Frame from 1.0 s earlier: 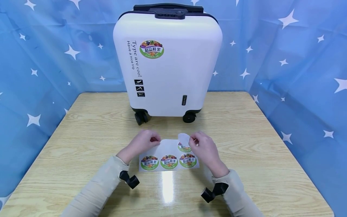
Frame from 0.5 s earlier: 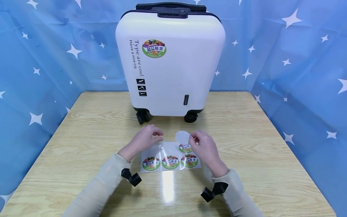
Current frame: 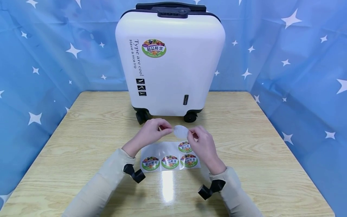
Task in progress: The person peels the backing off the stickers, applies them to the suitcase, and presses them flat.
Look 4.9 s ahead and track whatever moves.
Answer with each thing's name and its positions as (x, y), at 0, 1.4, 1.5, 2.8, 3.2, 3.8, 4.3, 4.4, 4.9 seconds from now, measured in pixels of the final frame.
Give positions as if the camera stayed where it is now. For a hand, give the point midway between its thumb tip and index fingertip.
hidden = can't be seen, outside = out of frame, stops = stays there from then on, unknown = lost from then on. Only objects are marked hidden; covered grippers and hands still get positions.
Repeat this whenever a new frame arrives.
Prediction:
oval fruit sticker: (181, 133) (176, 131) (176, 133) (177, 134) (177, 130) (177, 123) (178, 118) (178, 116) (179, 105)
left hand: (176, 131) (176, 129) (176, 131) (175, 131) (174, 128) (174, 123) (174, 118) (175, 116) (175, 104)
right hand: (192, 133) (185, 134) (187, 133) (187, 134) (189, 129) (190, 124) (191, 118) (191, 116) (192, 105)

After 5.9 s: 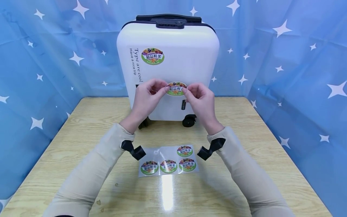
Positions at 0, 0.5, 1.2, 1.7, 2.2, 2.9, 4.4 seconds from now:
oval fruit sticker: (176, 89) (176, 79) (177, 67) (180, 60) (179, 58) stops
left hand: (172, 87) (173, 76) (174, 62) (176, 56) (176, 53) (175, 52) (177, 49)
right hand: (189, 90) (189, 80) (190, 66) (193, 59) (192, 57) (193, 56) (192, 54)

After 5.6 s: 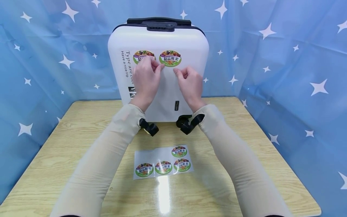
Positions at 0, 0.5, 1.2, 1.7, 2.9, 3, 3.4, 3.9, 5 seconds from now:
left hand: (165, 64) (167, 53) (167, 63) (166, 70) (164, 89) (164, 90) (166, 98) (167, 108) (170, 133)
right hand: (181, 72) (181, 58) (179, 68) (179, 73) (178, 89) (178, 91) (178, 98) (180, 108) (183, 132)

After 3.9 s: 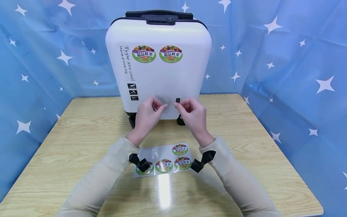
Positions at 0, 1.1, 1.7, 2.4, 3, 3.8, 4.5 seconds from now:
left hand: (168, 106) (171, 132) (173, 145) (175, 151) (176, 150) (174, 148) (178, 142)
right hand: (181, 106) (184, 130) (183, 143) (184, 150) (184, 150) (183, 150) (181, 148)

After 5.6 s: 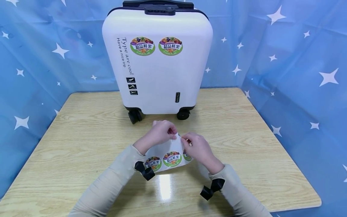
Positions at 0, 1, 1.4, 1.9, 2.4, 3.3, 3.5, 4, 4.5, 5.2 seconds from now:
oval fruit sticker: (181, 138) (184, 136) (186, 135) (188, 133) (186, 133) (178, 130) (177, 129) (176, 127) (175, 134) (174, 137)
white sticker backing sheet: (169, 153) (164, 152) (162, 153) (160, 155) (161, 158) stops
left hand: (181, 136) (173, 138) (171, 140) (170, 140) (172, 135) (177, 126) (176, 125) (176, 126) (177, 129) (178, 133)
right hand: (186, 140) (194, 135) (196, 134) (200, 132) (197, 132) (189, 133) (186, 136) stops

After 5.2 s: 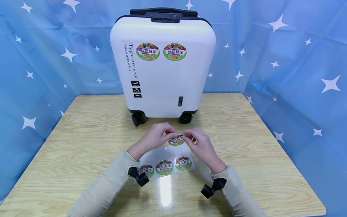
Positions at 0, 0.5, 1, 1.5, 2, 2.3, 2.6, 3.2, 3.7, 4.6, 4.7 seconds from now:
oval fruit sticker: (177, 140) (178, 137) (177, 127) (172, 123) (164, 117) (162, 112) (160, 105) (156, 95) (153, 85) (150, 72) (150, 72)
left hand: (181, 136) (179, 134) (173, 128) (168, 122) (159, 116) (158, 112) (156, 105) (151, 95) (149, 83) (145, 70) (145, 69)
right hand: (187, 137) (188, 134) (190, 126) (185, 121) (177, 117) (175, 112) (173, 106) (168, 95) (165, 84) (161, 72) (161, 71)

